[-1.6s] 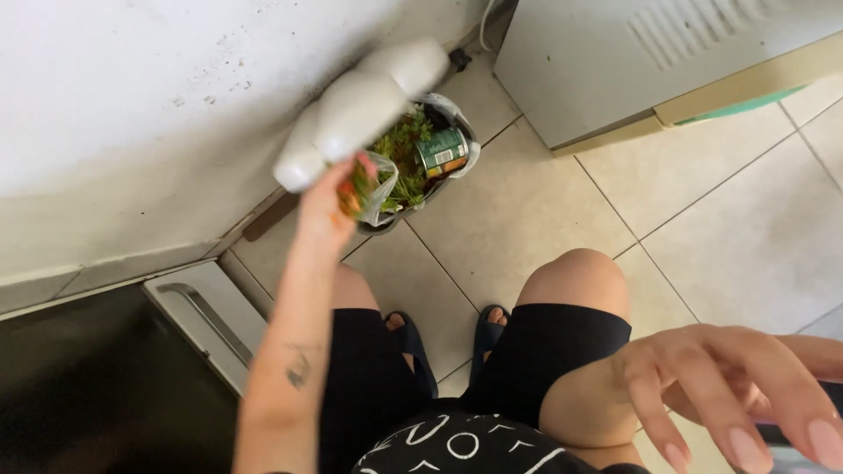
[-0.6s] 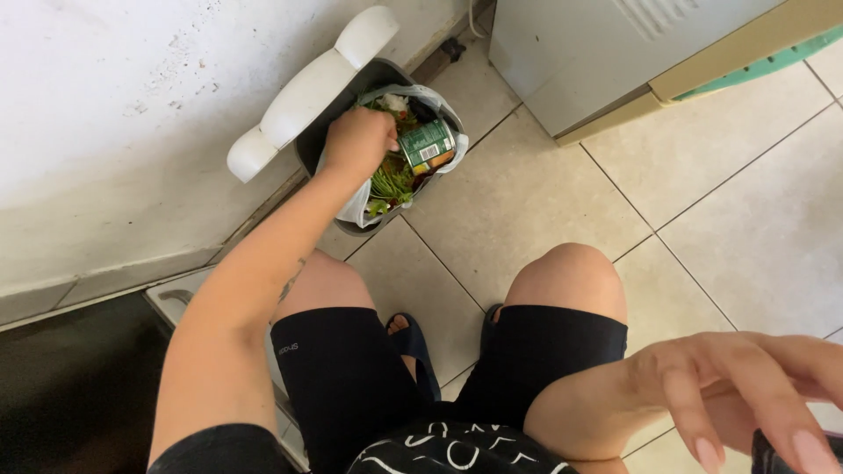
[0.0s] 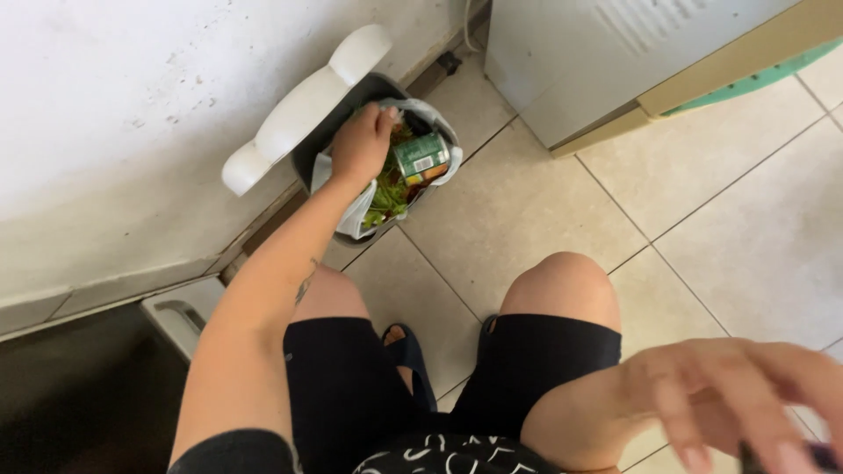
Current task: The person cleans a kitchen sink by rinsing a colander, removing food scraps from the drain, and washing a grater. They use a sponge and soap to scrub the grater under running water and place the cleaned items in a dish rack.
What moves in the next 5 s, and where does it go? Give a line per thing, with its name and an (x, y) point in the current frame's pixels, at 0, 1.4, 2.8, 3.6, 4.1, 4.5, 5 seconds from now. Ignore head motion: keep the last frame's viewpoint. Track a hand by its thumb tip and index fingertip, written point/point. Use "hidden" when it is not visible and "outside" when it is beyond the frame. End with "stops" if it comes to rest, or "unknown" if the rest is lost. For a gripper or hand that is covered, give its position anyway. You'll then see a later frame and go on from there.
black smartphone: (771, 459) (738, 461) hidden hidden hidden hidden hidden
left hand: (390, 110)/(380, 134) (376, 139)/(378, 151) (213, 347)/(296, 338) unknown

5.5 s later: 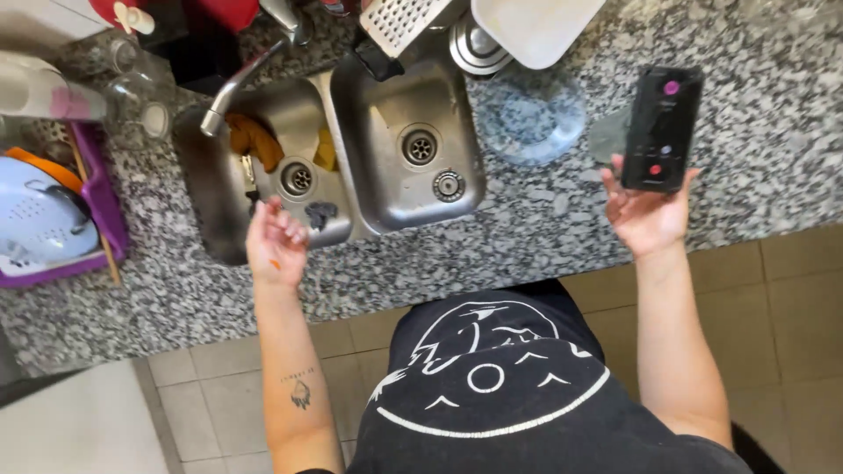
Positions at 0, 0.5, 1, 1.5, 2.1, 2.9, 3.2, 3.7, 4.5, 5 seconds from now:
chrome faucet: (245, 76) (282, 65) (312, 76) stops
round metal sink strainer: (448, 186) (448, 186) (448, 186) (448, 186) (448, 186) (448, 186) (454, 191) (363, 146) (371, 137) (373, 131)
left hand: (258, 203)/(275, 200) (302, 128)/(292, 146) (278, 30)/outside (289, 50)/(272, 53) (358, 104)/(364, 108) (402, 167)/(402, 163) (453, 196)/(459, 188) (356, 142)/(346, 145) (359, 127)/(361, 128) (352, 132)/(353, 128)
right hand: (696, 170)/(636, 156) (541, 195)/(520, 206) (514, 203)/(500, 212) (519, 186)/(501, 199) (501, 195)/(490, 204) (491, 193)/(487, 199) (504, 198)/(499, 206) (379, 129)/(379, 138) (365, 116)/(367, 120) (385, 107)/(381, 112)

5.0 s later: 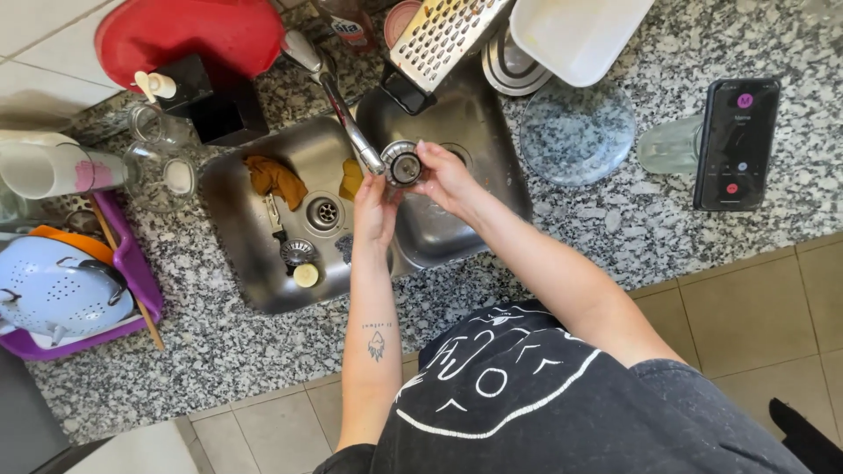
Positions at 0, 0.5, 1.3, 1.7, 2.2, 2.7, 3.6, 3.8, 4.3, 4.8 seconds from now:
round metal sink strainer: (403, 165) (393, 162) (431, 181) (411, 170) (371, 183) (401, 180) (448, 164) stops
left hand: (383, 170)/(382, 165) (367, 154)/(379, 156) (342, 94)/(348, 112) (345, 130)/(358, 118) (330, 182)/(360, 173) (390, 174)/(387, 156) (455, 245)/(448, 249) (446, 228)/(445, 227) (443, 204)/(442, 201) (403, 173)/(402, 175)
right hand: (416, 141)/(412, 146) (410, 157)/(407, 158) (448, 171)/(444, 170) (428, 159)/(423, 155) (361, 177)/(363, 167) (408, 181)/(410, 167) (466, 162)/(469, 159) (459, 165)/(462, 162) (456, 159)/(460, 156) (407, 161)/(399, 161)

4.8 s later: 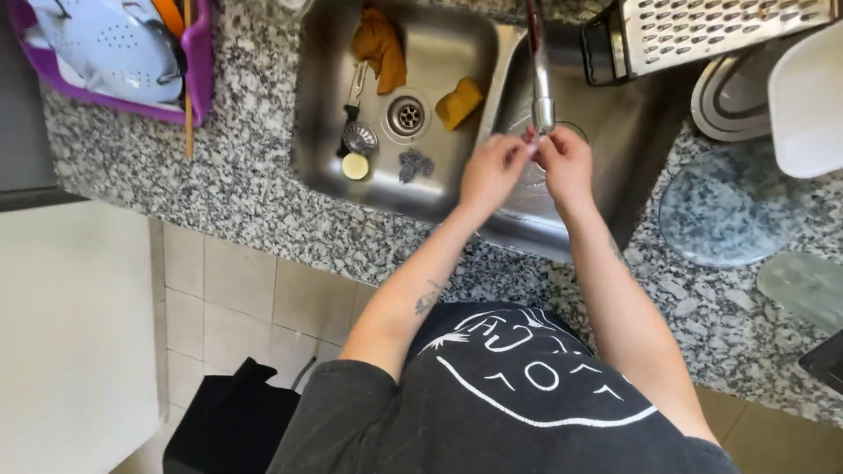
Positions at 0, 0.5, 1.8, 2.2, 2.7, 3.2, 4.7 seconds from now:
lemon half: (354, 166) (351, 164) (799, 198) outside stops
yellow sponge: (460, 103) (460, 103) (460, 103) (460, 103) (460, 109) (402, 87) (465, 218)
dish soap bottle: outside outside outside outside outside outside (467, 190)
left hand: (532, 150)/(528, 149) (374, 171)/(335, 158) (526, 235)/(535, 208) (456, 188)/(457, 176) (460, 126)/(452, 95) (411, 89)/(414, 74) (433, 199)/(444, 183)
right hand: (539, 136)/(530, 131) (520, 220)/(524, 208) (766, 218)/outside (705, 157)/(730, 128) (505, 130)/(504, 124) (399, 110)/(409, 79) (460, 244)/(421, 233)

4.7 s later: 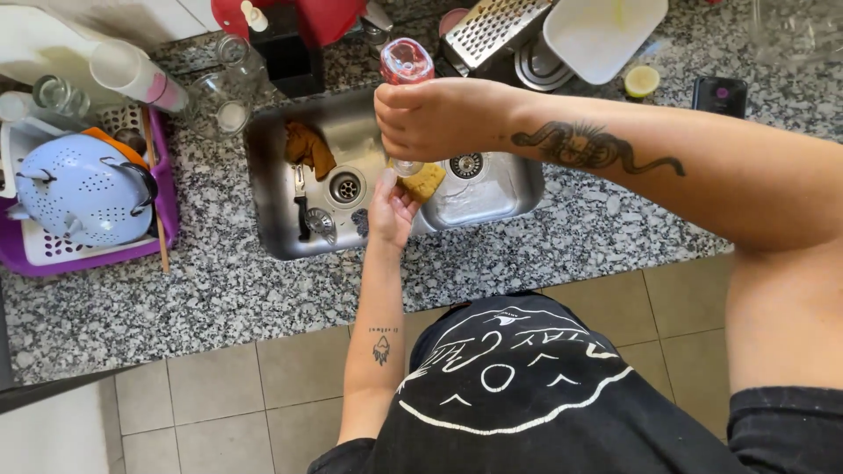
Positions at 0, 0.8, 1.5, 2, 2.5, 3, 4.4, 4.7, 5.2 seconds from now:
yellow sponge: (423, 180) (442, 179) (452, 172) (449, 158) (441, 140) (440, 139) (507, 115) (493, 119) (451, 80)
dish soap bottle: (407, 99) (439, 89) (473, 75) (512, 95) outside (417, 1) stops
metal box grater: (494, 26) (494, 26) (494, 26) (494, 26) (494, 26) (506, 3) (453, 133) (451, 153) (466, 145)
left hand: (393, 171)/(397, 167) (412, 163)/(419, 160) (426, 161)/(427, 158) (428, 154)/(432, 149) (425, 139)/(419, 136) (426, 137)/(417, 133) (419, 171)/(411, 163) (443, 196)/(431, 193) (451, 139)/(435, 119)
right hand: (416, 120)/(388, 124) (440, 120)/(416, 117) (462, 105)/(467, 98) (524, 102)/(520, 82) outside (462, 18)/(465, 28) (529, 88)/(497, 103) (481, 109)/(479, 126) (439, 75)/(435, 92)

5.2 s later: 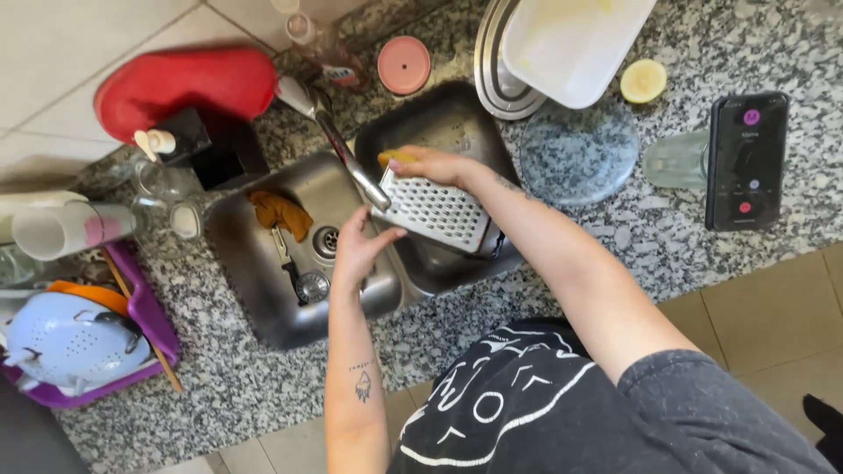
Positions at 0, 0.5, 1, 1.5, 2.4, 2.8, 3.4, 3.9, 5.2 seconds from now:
yellow sponge: (396, 158) (387, 188) (392, 194) (397, 199) (448, 179) stops
metal box grater: (435, 211) (437, 188) (421, 186) (432, 183) (363, 237) (357, 236) (359, 236) (368, 229) (375, 226)
left hand: (411, 234)/(389, 208) (411, 218)/(402, 214) (405, 218)/(400, 217) (410, 219)/(402, 210) (388, 268)/(371, 275) (382, 266)/(363, 273) (390, 263)/(371, 269) (397, 258)/(378, 266) (402, 256)/(383, 262)
right hand: (379, 164)/(385, 161) (389, 203)/(382, 178) (402, 210)/(387, 208) (386, 204)/(383, 197) (399, 187)/(403, 187) (414, 208)/(400, 191) (404, 200)/(405, 201) (412, 202)/(418, 196) (422, 201)/(420, 196)

